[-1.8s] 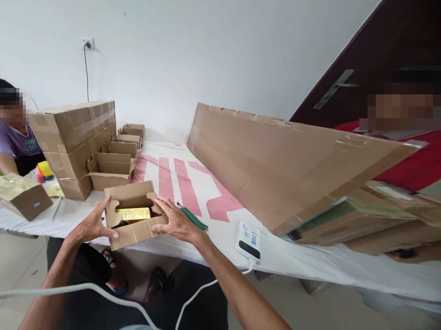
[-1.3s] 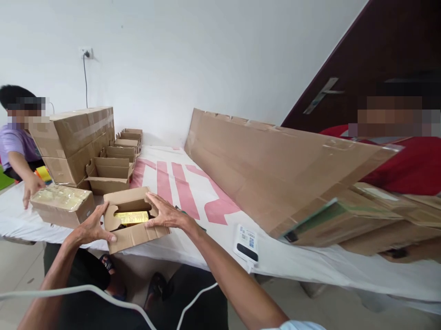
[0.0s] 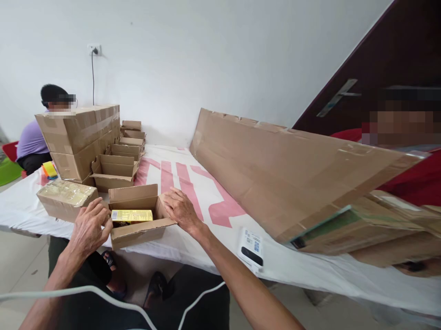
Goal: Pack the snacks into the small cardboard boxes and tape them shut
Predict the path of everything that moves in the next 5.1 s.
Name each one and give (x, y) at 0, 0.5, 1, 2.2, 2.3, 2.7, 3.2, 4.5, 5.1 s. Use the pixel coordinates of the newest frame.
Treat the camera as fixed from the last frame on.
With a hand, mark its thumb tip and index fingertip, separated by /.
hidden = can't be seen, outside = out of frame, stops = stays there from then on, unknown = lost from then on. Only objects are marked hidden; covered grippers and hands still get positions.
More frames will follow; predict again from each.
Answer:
yellow snack box: (132, 216) (132, 216) (131, 217) (132, 215) (132, 215) (137, 205) (140, 201) (137, 183) (136, 184)
left hand: (109, 217)/(112, 220) (121, 234)/(115, 218) (119, 234)/(114, 210) (120, 233)/(115, 208) (119, 234)/(114, 207) (120, 232)/(115, 207) (120, 213)/(112, 189) (129, 194)/(124, 189) (132, 195)/(128, 190)
right hand: (166, 204)/(161, 205) (158, 225)/(157, 210) (146, 220)/(144, 211) (143, 219)/(143, 213) (144, 218)/(143, 212) (150, 202)/(150, 200) (151, 196)/(148, 191) (145, 191)/(145, 175) (143, 195)/(142, 177)

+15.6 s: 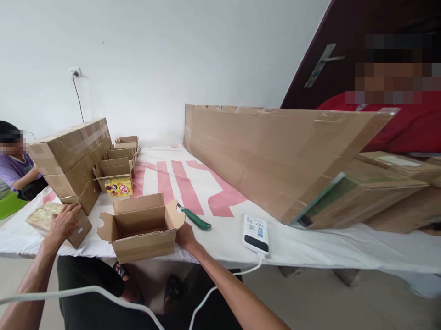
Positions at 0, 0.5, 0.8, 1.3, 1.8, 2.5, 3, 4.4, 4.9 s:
small open cardboard box: (143, 231) (142, 229) (142, 226) (141, 221) (139, 219) (114, 193) (111, 194) (107, 197) (107, 197)
green utility knife: (195, 218) (195, 218) (195, 218) (195, 218) (195, 218) (195, 218) (195, 218) (180, 214) (179, 211)
left hand: (75, 217)/(82, 208) (140, 253)/(143, 232) (131, 250)/(137, 247) (129, 242)/(134, 237) (137, 242)/(141, 236) (106, 201)/(110, 201) (101, 203)/(103, 197) (118, 216)/(122, 211) (51, 205)/(44, 205)
right hand: (173, 226)/(168, 223) (173, 227)/(168, 226) (173, 228)/(170, 228) (172, 227)/(168, 228) (173, 228)/(168, 227) (167, 224)/(167, 227) (169, 224)/(167, 225) (185, 218)/(184, 216) (183, 215)/(183, 213)

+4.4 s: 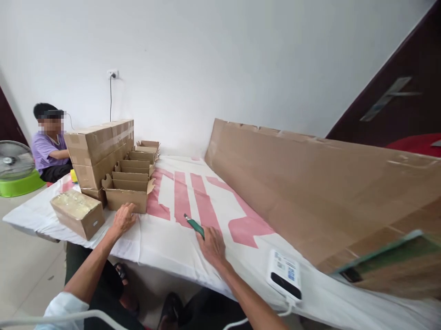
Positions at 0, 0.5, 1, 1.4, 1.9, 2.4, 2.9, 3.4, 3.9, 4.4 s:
small taped cardboard box: (77, 214) (82, 211) (114, 220) (149, 231) (150, 234) (152, 235) (153, 235) (154, 235) (155, 233) (146, 236)
green utility knife: (196, 226) (196, 223) (195, 221) (196, 223) (197, 225) (197, 226) (197, 226) (197, 226) (185, 218) (180, 225)
left hand: (133, 214)/(137, 209) (74, 189)/(67, 187) unknown
right hand: (200, 231)/(199, 230) (199, 229)/(198, 227) (198, 228)/(198, 226) (199, 229)/(198, 226) (200, 231)/(199, 229) (200, 232)/(199, 229) (200, 232)/(199, 229) (200, 232)/(199, 229) (190, 226)/(186, 231) (186, 230)/(182, 238)

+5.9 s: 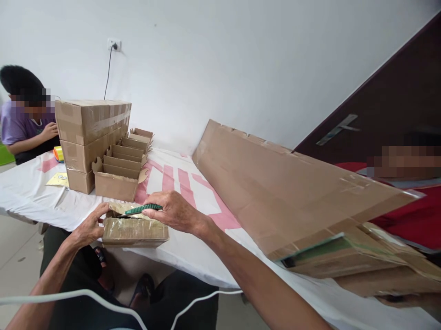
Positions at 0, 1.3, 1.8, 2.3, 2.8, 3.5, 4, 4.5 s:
green utility knife: (142, 209) (177, 204) (177, 207) (183, 211) (185, 212) (214, 208) (182, 228) (197, 240)
right hand: (143, 210)/(143, 213) (174, 206)/(176, 206) (174, 207)/(177, 207) (182, 211)/(180, 213) (187, 214)/(185, 216) (213, 210)/(207, 212) (187, 236)/(182, 229) (155, 214)/(152, 198)

